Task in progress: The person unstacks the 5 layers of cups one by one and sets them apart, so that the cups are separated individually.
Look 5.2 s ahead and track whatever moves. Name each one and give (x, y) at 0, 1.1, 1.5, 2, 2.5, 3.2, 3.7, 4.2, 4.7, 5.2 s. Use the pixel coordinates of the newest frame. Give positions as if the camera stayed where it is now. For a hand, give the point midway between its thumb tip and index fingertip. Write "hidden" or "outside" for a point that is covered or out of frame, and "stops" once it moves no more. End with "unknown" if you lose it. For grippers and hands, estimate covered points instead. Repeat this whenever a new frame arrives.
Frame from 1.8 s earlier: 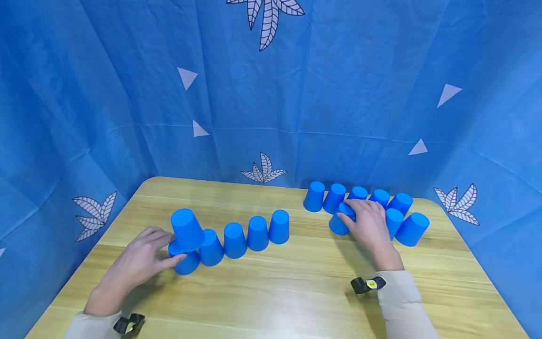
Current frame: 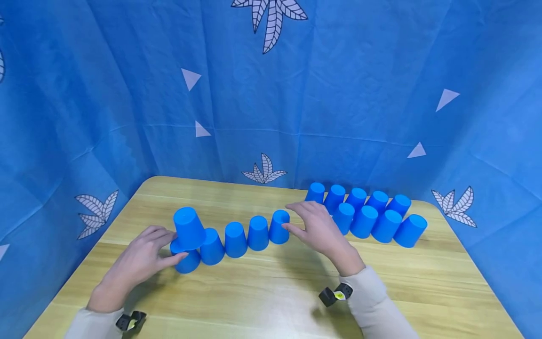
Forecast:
blue plastic cup: (189, 228) (189, 228) (189, 227) (188, 229) (207, 223) (254, 213) (286, 208) (311, 209) (317, 214) (318, 216)
right hand: (286, 215) (213, 218) (188, 217) (183, 216) (204, 212) (251, 202) (285, 195) (311, 196) (317, 201) (319, 205)

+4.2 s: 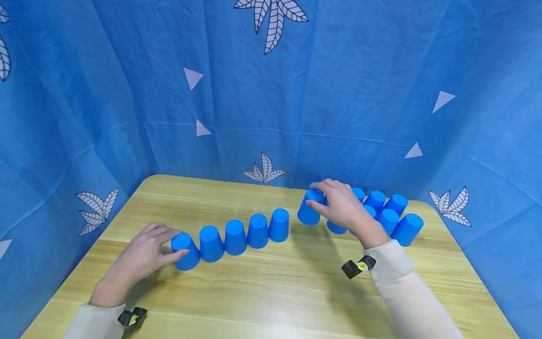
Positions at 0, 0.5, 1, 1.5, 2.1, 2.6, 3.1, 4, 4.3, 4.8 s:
blue plastic cup: (311, 207) (316, 212) (318, 213) (318, 215) (322, 214) stops
blue plastic cup: (279, 225) (279, 225) (279, 225) (279, 225) (279, 225) (278, 227) (287, 231) (328, 240) (347, 241) (378, 245)
right hand: (310, 195) (316, 200) (318, 204) (314, 204) (286, 212) (275, 217) (284, 220) (328, 228) (349, 229) (380, 231)

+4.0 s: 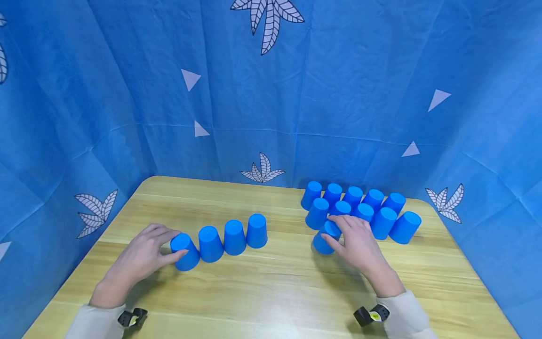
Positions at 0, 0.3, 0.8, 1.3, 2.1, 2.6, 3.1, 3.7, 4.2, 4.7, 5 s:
blue plastic cup: (326, 238) (345, 240) (376, 243) (405, 250) (420, 252) (420, 251) (425, 256) stops
right hand: (326, 227) (347, 227) (378, 229) (407, 235) (422, 238) (417, 232) (396, 230) (342, 228) (307, 223) (281, 219) (267, 218)

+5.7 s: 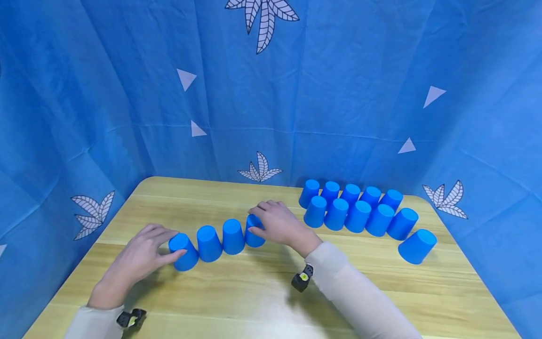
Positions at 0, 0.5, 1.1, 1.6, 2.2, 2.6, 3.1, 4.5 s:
blue plastic cup: (254, 232) (264, 232) (297, 235) (331, 238) (366, 236) (385, 238) (392, 242) (396, 240)
right hand: (252, 221) (262, 222) (296, 225) (330, 227) (367, 223) (386, 225) (394, 230) (336, 227)

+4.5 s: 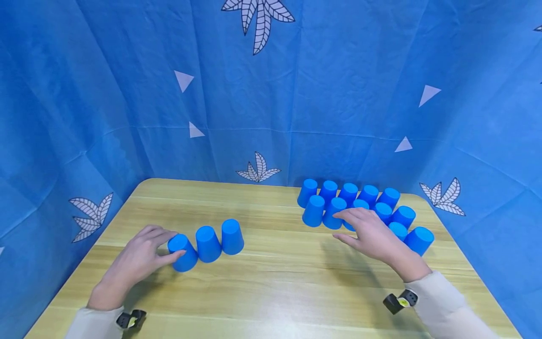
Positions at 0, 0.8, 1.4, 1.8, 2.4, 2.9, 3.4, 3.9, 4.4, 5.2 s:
blue plastic cup: (232, 237) (232, 237) (232, 237) (232, 237) (230, 239) (233, 239) (254, 237) (279, 238) (302, 240) (352, 237)
right hand: (334, 226) (281, 223) (248, 222) (231, 224) (223, 228) (230, 228) (251, 226) (276, 227) (300, 230) (351, 224)

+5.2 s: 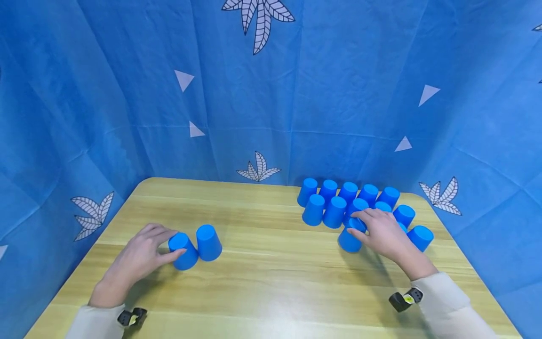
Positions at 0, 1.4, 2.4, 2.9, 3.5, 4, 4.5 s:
blue plastic cup: (208, 243) (208, 243) (208, 243) (208, 243) (211, 245) (235, 242) (270, 237)
right hand: (350, 223) (312, 225) (237, 229) (214, 230) (208, 234) (231, 232) (267, 229)

